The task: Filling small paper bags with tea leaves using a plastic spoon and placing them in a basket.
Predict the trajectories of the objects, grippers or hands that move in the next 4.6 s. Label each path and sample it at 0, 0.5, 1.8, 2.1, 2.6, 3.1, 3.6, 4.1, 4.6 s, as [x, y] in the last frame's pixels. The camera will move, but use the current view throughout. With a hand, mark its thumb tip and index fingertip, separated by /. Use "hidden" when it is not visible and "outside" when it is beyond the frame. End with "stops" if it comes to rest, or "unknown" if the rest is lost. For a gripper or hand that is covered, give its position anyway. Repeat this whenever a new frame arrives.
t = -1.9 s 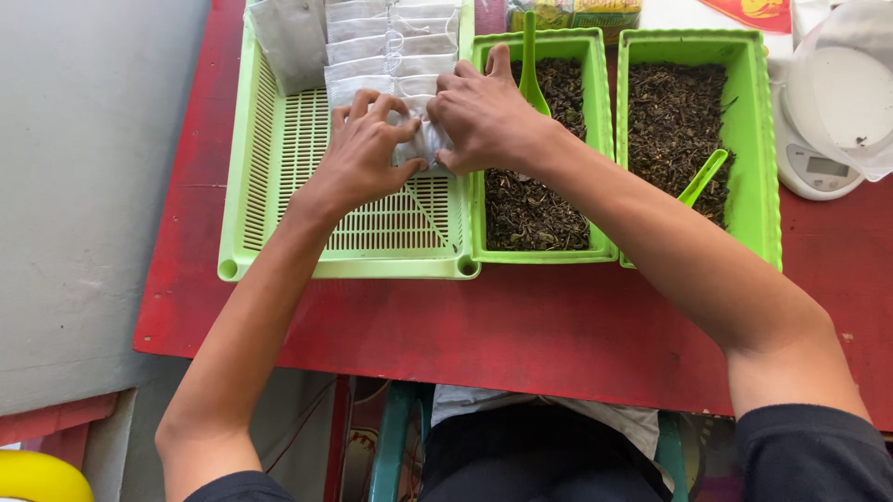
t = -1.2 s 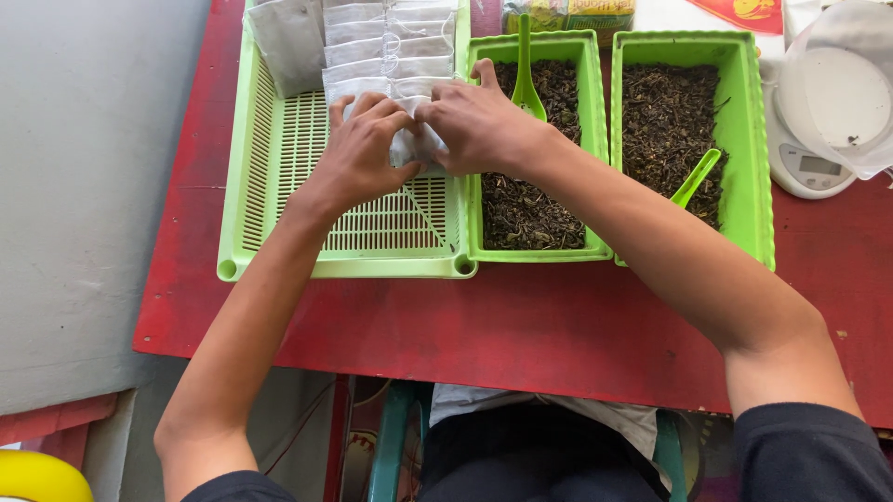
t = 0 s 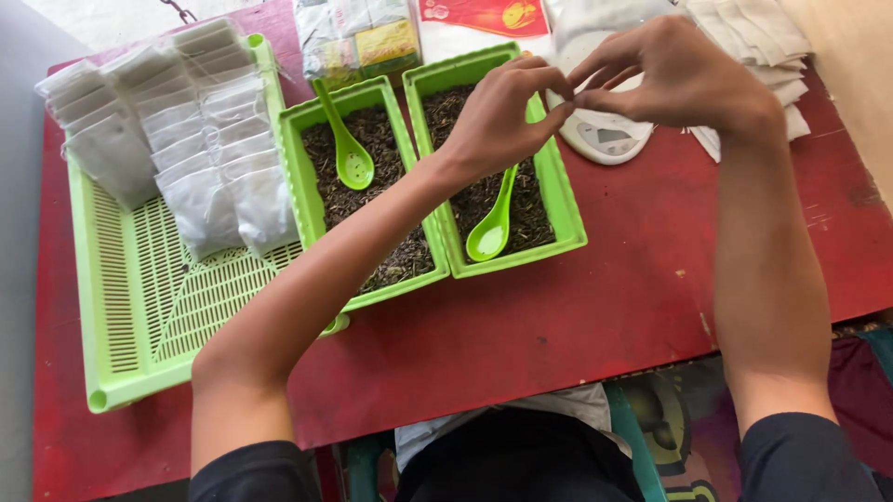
white drawstring paper tea bag: hidden hidden [732, 6] [726, 3] [519, 33] [435, 106] [410, 122] [399, 95] [400, 96]
left hand: [574, 107]/[570, 102] [674, 89]/[685, 56] [707, 75]/[707, 53] outside [517, 23]/[520, 41] [436, 124]/[433, 113] [402, 142]/[397, 132] [376, 111]/[390, 90] [384, 115]/[360, 113]

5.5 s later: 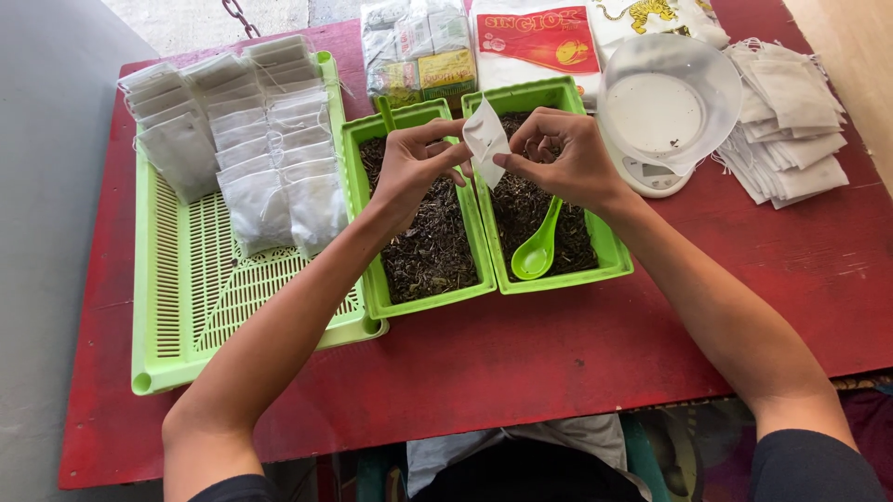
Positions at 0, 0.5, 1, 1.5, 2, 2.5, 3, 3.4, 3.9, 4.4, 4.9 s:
white drawstring paper tea bag: [486, 141] [488, 143] [483, 128] [484, 124] [486, 128] [484, 128] [478, 124] [479, 118] [492, 121] [491, 137] [480, 127]
left hand: [478, 146]/[476, 122] [476, 135]/[473, 120] [460, 121]/[465, 110] [461, 131]/[466, 115] [466, 130]/[473, 119] [462, 125]/[470, 118] [460, 128]/[462, 121] [457, 131]/[462, 114] [474, 140]/[476, 117] [469, 145]/[476, 128] [459, 136]/[463, 118]
right hand: [499, 159]/[510, 153] [502, 156]/[515, 146] [495, 179]/[504, 104] [502, 162]/[503, 98] [504, 164]/[500, 110] [497, 168]/[498, 105] [519, 145]/[525, 85] [565, 214]/[560, 182] [574, 201]/[571, 199] [578, 224]/[564, 205] [557, 219]/[549, 213]

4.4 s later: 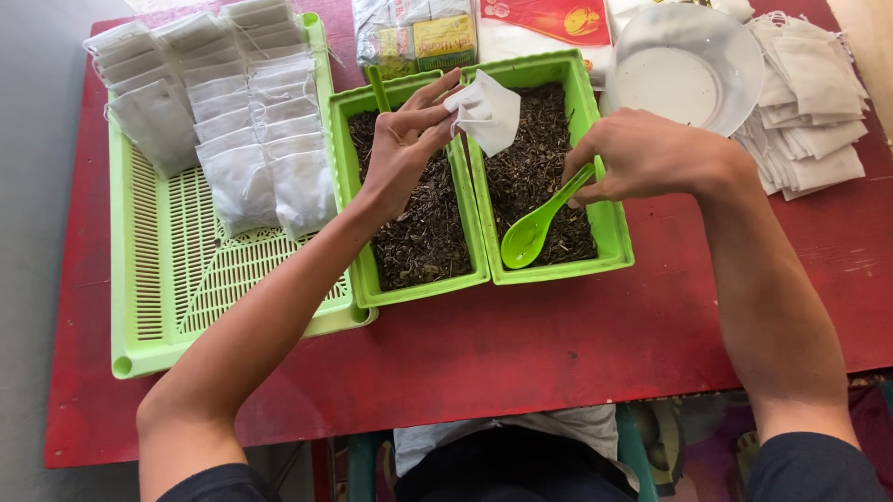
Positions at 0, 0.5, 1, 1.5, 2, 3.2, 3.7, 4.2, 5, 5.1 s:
white drawstring paper tea bag: [487, 113] [475, 101] [467, 102] [472, 106] [474, 112] [495, 141] [472, 109] [464, 89] [477, 90] [477, 90]
green plastic spoon: [540, 220] [542, 216] [574, 99] [569, 113] [570, 105] [558, 72] [549, 79] [533, 104] [533, 119] [534, 117]
left hand: [463, 122]/[470, 103] [451, 112]/[457, 92] [443, 101]/[445, 87] [452, 109]/[454, 89] [452, 110]/[458, 92] [476, 128]/[478, 120] [452, 105]/[449, 90] [439, 97]/[433, 78] [452, 110]/[456, 95] [454, 110]/[456, 95]
right hand: [575, 211]/[562, 190] [554, 207]/[546, 199] [586, 100]/[591, 79] [578, 110]/[582, 95] [583, 98]/[584, 85] [575, 87]/[581, 62] [557, 95]/[556, 66] [545, 114]/[545, 90] [544, 112]/[541, 104] [547, 109]/[544, 102]

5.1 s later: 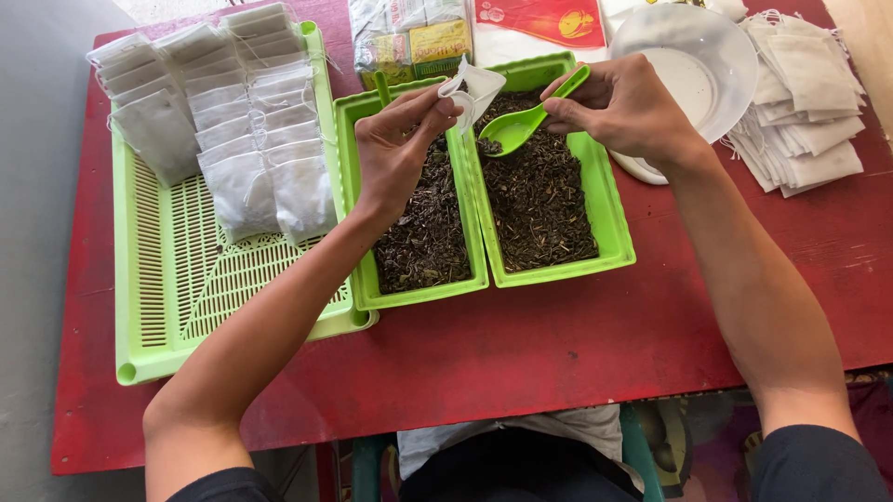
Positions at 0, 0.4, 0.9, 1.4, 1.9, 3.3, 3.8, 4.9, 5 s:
white drawstring paper tea bag: [473, 93] [480, 128] [487, 137] [490, 137] [479, 97] [470, 108] [477, 114] [477, 104] [475, 93]
green plastic spoon: [530, 119] [576, 54] [564, 56] [544, 68] [591, 163] [570, 165] [572, 88] [559, 80] [557, 82]
left hand: [451, 113]/[453, 98] [462, 121]/[465, 112] [467, 123]/[471, 120] [468, 123]/[474, 117] [457, 112]/[457, 96] [444, 107]/[446, 93] [454, 116]/[452, 108] [454, 100]/[451, 92] [451, 92]/[449, 82]
right hand: [543, 110]/[541, 103] [600, 45]/[600, 32] [583, 63]/[593, 36] [569, 83]/[570, 59] [579, 151]/[592, 145] [553, 157]/[555, 133] [582, 109]/[560, 71] [580, 108]/[557, 84] [588, 109]/[555, 87]

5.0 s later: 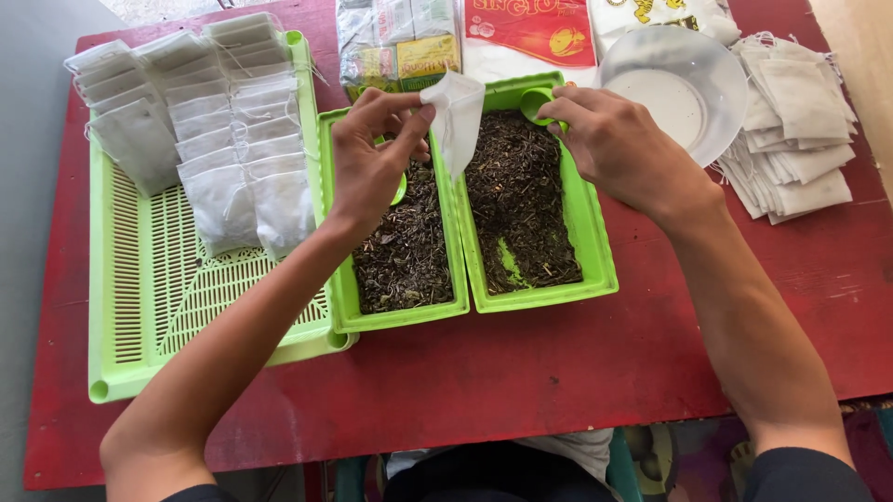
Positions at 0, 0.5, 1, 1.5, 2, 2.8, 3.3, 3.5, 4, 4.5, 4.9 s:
white drawstring paper tea bag: [456, 119] [476, 105] [474, 115] [491, 123] stops
green plastic spoon: [541, 107] [532, 116] [560, 79] [565, 58] [539, 70] [553, 132] [543, 116] [541, 117] [543, 119] [554, 108] [570, 80]
left hand: [432, 117]/[429, 107] [450, 105]/[454, 95] [459, 116]/[452, 114] [470, 127]/[468, 118] [469, 125]/[468, 115] stops
right hand: [572, 135]/[539, 112] [544, 136]/[539, 116] [578, 93]/[574, 73] [585, 85]/[585, 62] [568, 119]/[552, 103] [563, 153]/[560, 128] [567, 143]/[549, 120] [565, 147]/[541, 129] [561, 146]/[547, 121] [572, 123]/[567, 106] [592, 98]/[588, 81]

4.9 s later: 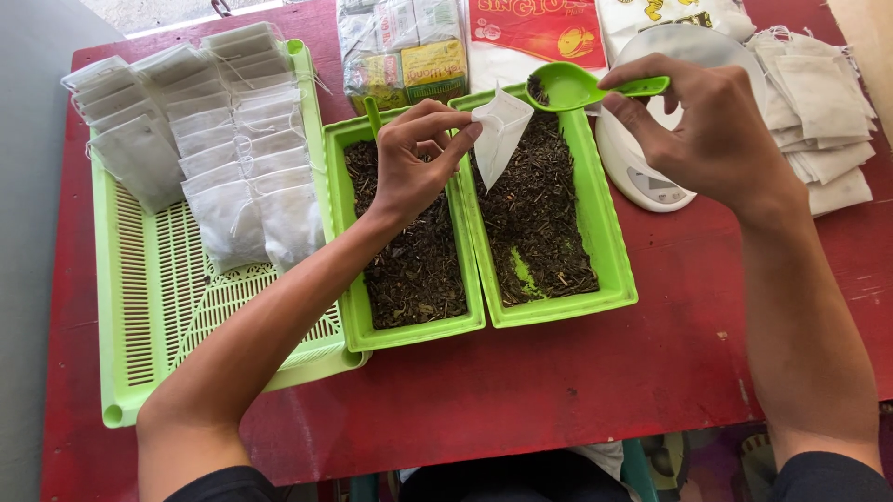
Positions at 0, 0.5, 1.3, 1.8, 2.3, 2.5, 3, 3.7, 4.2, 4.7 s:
green plastic spoon: [586, 88] [609, 69] [553, 95] [596, 82] [568, 112] [555, 114] [549, 130] [553, 133] [565, 122] [587, 77]
right hand: [609, 106]/[605, 88] [632, 86]/[635, 69] [587, 136]/[570, 116] [617, 102]/[615, 76] [591, 137]/[578, 106] [585, 138]/[562, 114] [566, 153]/[556, 122] [564, 150]/[562, 124] [580, 138]/[576, 109] [611, 98]/[609, 72]

